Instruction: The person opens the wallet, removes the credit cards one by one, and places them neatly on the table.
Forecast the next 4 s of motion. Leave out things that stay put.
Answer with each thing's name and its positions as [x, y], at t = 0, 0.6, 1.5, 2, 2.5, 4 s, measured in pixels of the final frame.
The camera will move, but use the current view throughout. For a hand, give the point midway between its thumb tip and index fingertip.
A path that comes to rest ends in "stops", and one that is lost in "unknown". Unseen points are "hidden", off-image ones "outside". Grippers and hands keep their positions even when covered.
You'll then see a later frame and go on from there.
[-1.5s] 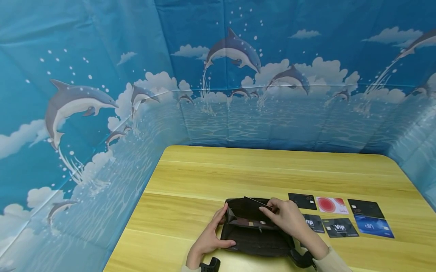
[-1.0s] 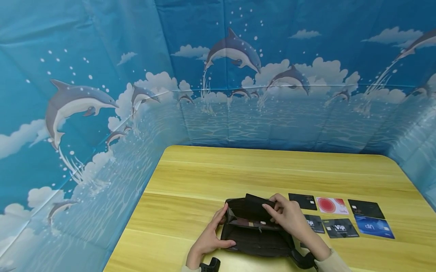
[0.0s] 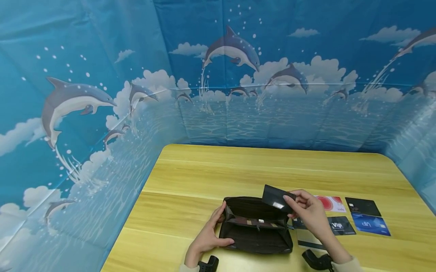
plain black card: [278, 199] [310, 201] [349, 232] [350, 247] hidden [349, 250]
right hand: [293, 197] [326, 194] [367, 225] [364, 240] unknown

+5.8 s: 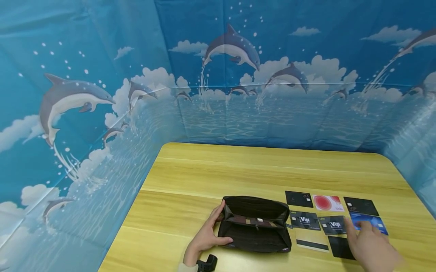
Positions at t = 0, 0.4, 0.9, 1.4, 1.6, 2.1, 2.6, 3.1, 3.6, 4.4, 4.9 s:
brown zip wallet: [255, 224] [256, 224] [255, 224] [255, 221] [255, 218] [256, 213] [255, 213] [255, 213] [255, 213] [252, 207] [251, 211]
left hand: [234, 219] [235, 219] [234, 218] [232, 220] [233, 219] [232, 212] [231, 211] [231, 209] [232, 209] stops
right hand: [359, 223] [289, 215] [277, 231] [279, 225] [280, 222] [278, 214] [279, 212] [278, 210] [284, 214] [286, 203] [283, 208]

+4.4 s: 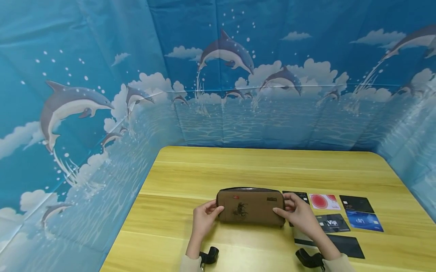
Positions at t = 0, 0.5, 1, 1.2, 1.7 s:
right hand: [283, 203] [280, 208] [280, 212] [280, 212] [280, 207]

